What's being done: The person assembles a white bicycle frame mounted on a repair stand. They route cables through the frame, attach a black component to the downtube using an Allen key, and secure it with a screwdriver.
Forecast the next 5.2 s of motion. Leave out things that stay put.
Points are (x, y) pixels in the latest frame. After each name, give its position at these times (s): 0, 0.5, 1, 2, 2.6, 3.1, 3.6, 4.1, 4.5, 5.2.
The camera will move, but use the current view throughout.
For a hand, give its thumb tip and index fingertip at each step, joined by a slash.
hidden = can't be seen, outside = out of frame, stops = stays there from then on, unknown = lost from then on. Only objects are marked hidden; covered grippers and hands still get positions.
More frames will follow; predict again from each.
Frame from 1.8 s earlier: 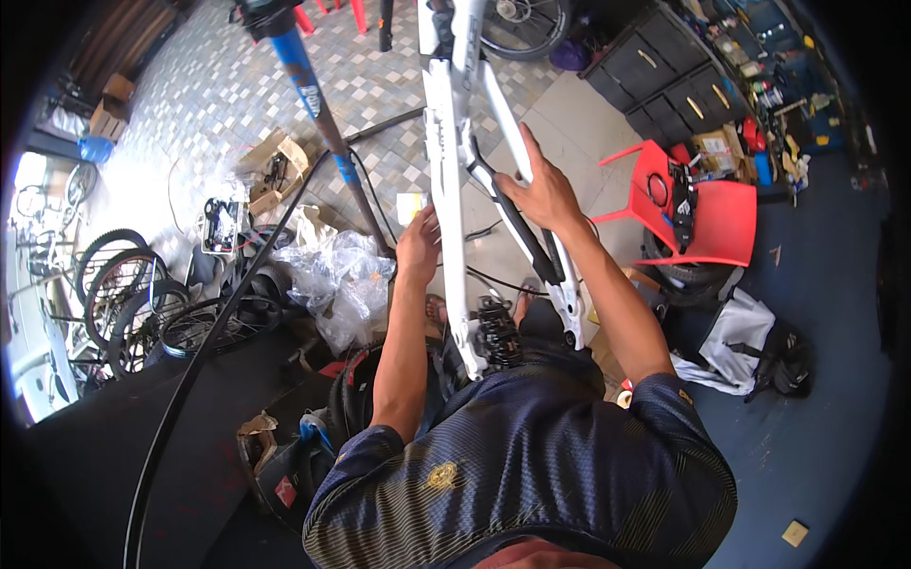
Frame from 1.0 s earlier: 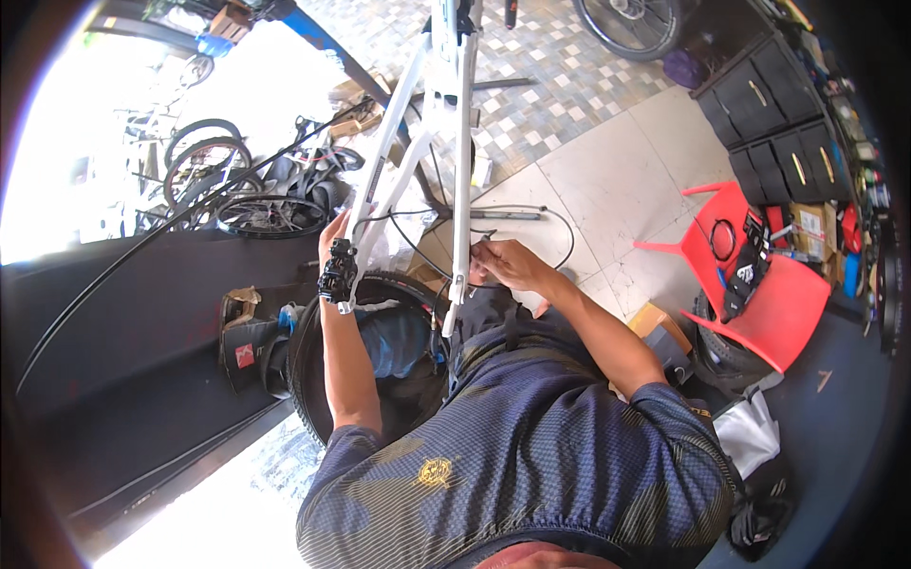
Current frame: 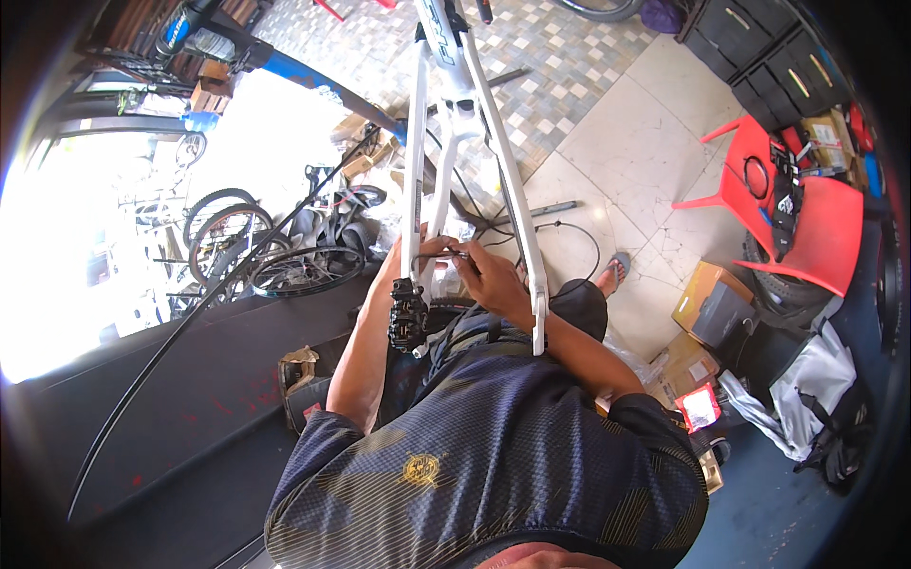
black brake hose: (453, 256) (446, 253) (459, 251) (474, 252) (467, 238) (462, 243) (463, 251) (605, 233) stops
left hand: (443, 240)/(446, 233) (441, 231)/(447, 234) (442, 220)/(447, 231) (449, 235)/(445, 229) (459, 231)/(451, 237) (443, 217)/(449, 232) (423, 252)/(428, 242) (478, 302)/(497, 302) (570, 303)/(576, 310) (596, 180)/(605, 201)
right hand: (458, 261)/(459, 249) (447, 252)/(456, 247) (461, 264)/(465, 255) (470, 265)/(464, 275) (458, 267)/(458, 247) (460, 271)/(462, 257) (461, 264)/(467, 259) (636, 299)/(624, 238) (681, 208)/(661, 155) (597, 30)/(573, 16)

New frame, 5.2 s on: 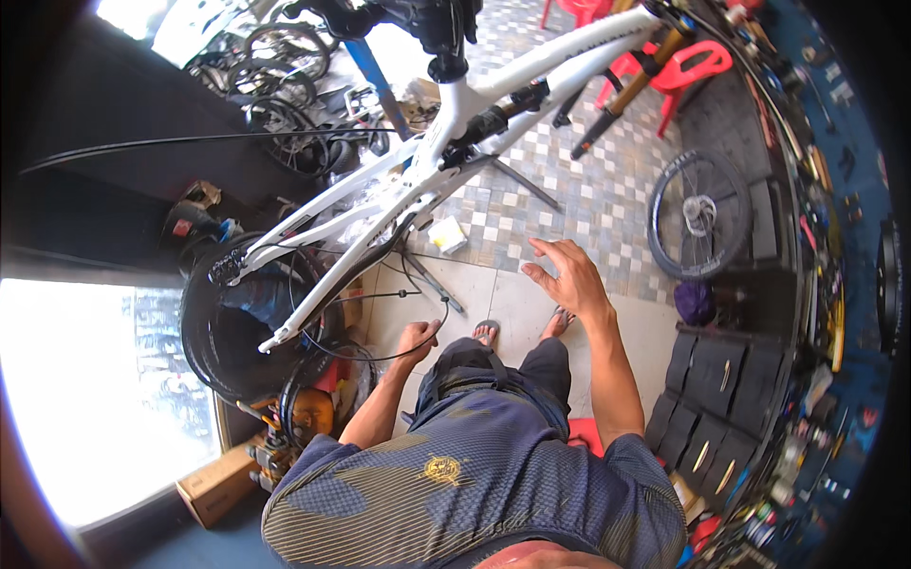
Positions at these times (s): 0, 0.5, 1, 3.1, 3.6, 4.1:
left hand: (440, 324)/(434, 339) (494, 374)/(493, 385) (401, 248)/(388, 249) (391, 234)/(371, 238) (383, 233)/(375, 232) (381, 220)/(372, 219)
right hand: (525, 270)/(535, 242) (590, 131)/(583, 121) (595, 4)/outside unknown

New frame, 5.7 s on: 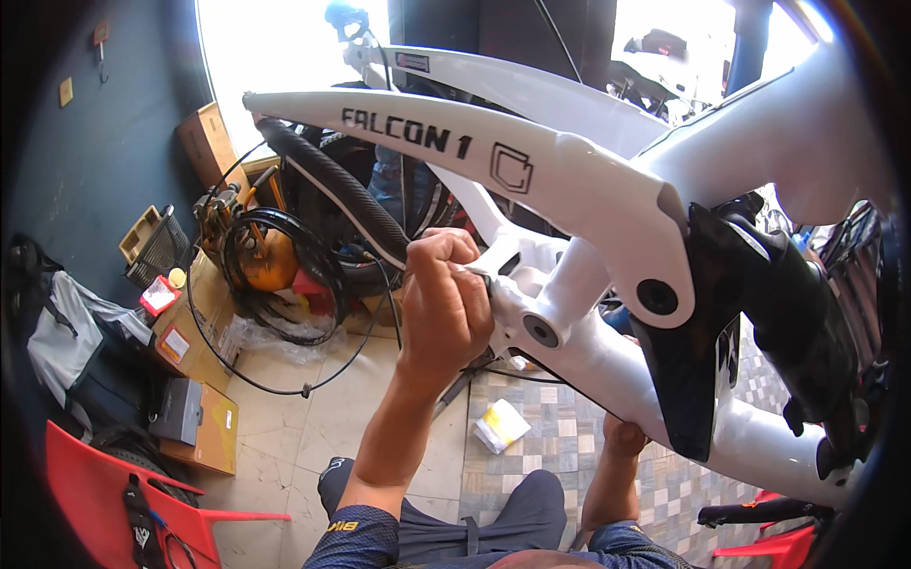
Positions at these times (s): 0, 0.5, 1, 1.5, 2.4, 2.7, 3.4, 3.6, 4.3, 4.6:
black brake hose: (270, 390) (270, 390) (270, 390) (270, 390) (270, 390) (270, 390) (270, 390) (270, 390) (385, 236) (393, 231)
left hand: (457, 262)/(459, 255) (449, 252)/(451, 246) (451, 250)/(453, 245) (463, 246)/(463, 244) (492, 255)/(490, 246) (503, 286)/(500, 262) (225, 299)/(235, 308) (237, 88)/(249, 98) (403, 153)/(389, 173) (381, 146)/(359, 160)
right hand: (613, 424)/(654, 366) (601, 418)/(634, 361) (605, 410)/(635, 356) (630, 407)/(662, 341) (635, 366)/(669, 337) (647, 430)/(659, 383) (479, 529)/(478, 520) (439, 486)/(441, 482) (328, 261)/(336, 269) (315, 197)/(313, 209)

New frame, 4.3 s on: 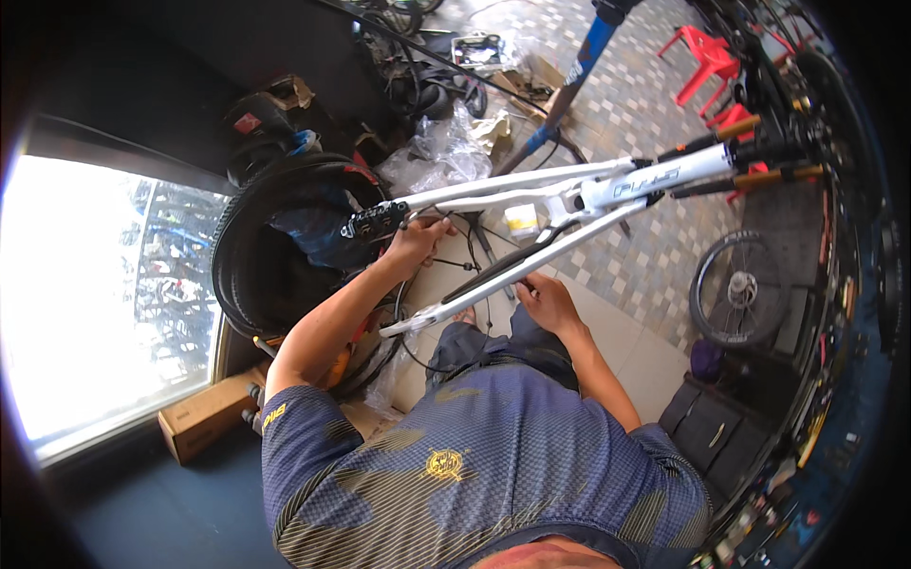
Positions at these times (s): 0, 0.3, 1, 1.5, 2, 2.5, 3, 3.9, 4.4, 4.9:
black brake hose: (434, 249) (438, 242) (405, 276) (407, 259) (436, 235) (431, 232) (417, 236) (431, 226) (422, 239) (435, 236)
left hand: (447, 221)/(452, 234) (435, 233)/(441, 251) (393, 289)/(401, 309) (387, 300)/(405, 306) (442, 215)/(452, 222) (409, 244)/(407, 260) (370, 268)/(369, 292) (358, 285)/(401, 264) (341, 248)/(391, 267) (364, 275)/(407, 255)
right hand: (520, 287)/(517, 284) (489, 286)/(495, 288) (488, 304)/(501, 303) (414, 246)/(421, 246) (421, 263)/(428, 262) (459, 255)/(471, 250) (427, 258)/(437, 244) (426, 266)/(441, 272) (401, 292)/(411, 291) (417, 271)/(428, 263)

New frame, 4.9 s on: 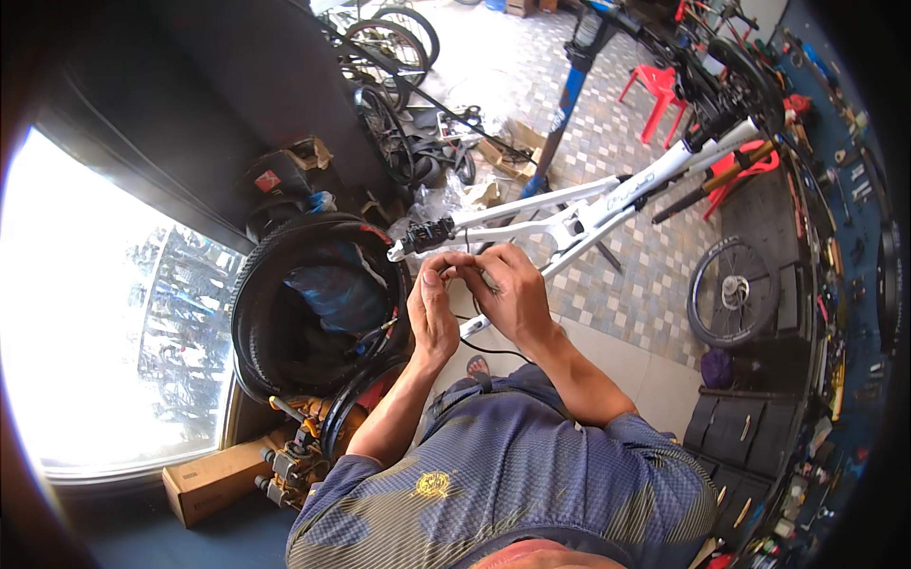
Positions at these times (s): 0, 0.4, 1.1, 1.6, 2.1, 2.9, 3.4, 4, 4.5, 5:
black brake hose: (463, 267) (483, 262) (462, 252) (460, 266) (467, 266) (473, 271) (461, 274) (372, 300) (479, 325) (502, 318)
left hand: (427, 271)/(458, 258) (466, 286)/(473, 256) (435, 271)/(442, 269) (440, 276)/(445, 275) (451, 279)/(454, 272) (462, 298)/(464, 295) (449, 277)/(459, 280) (366, 320)/(379, 316) (465, 297)/(470, 297) (469, 268)/(473, 272)
right hand: (469, 271)/(476, 263) (477, 267)/(482, 273) (481, 268)/(493, 244) (475, 270)/(477, 254) (476, 272)/(483, 262) (485, 262)/(492, 253) (476, 277)/(470, 261) (494, 350)/(496, 342) (483, 346)/(482, 330) (515, 329)/(513, 323)

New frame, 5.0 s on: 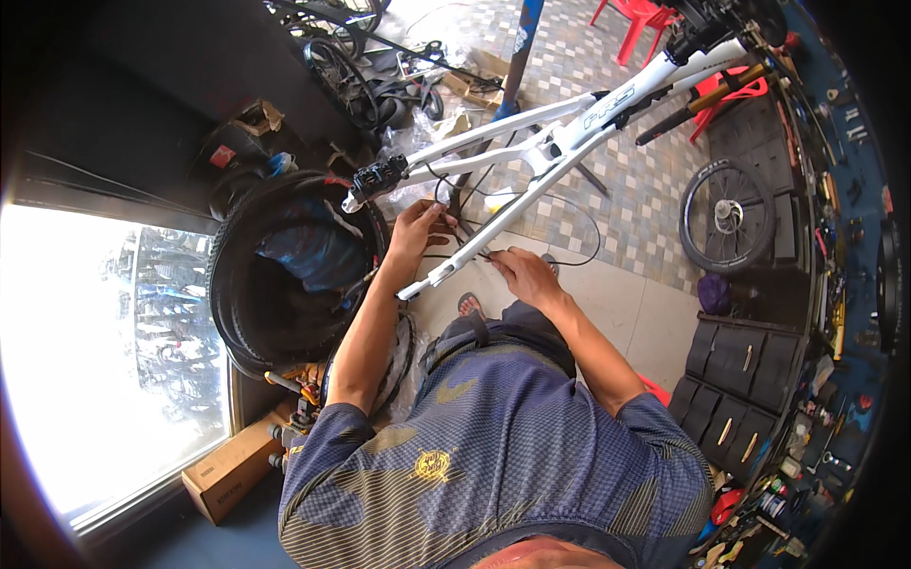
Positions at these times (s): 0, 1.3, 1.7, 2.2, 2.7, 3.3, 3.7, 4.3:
black brake hose: (481, 255) (468, 262) (481, 277) (477, 274) (506, 247) (491, 252) (481, 251) (472, 246)
right hand: (496, 265)/(493, 259) (471, 269)/(465, 272) (495, 288)/(486, 286) (491, 284)/(484, 284) (520, 258)/(516, 256) (502, 260)/(498, 256) (492, 261)/(488, 257) (482, 254)/(476, 254)

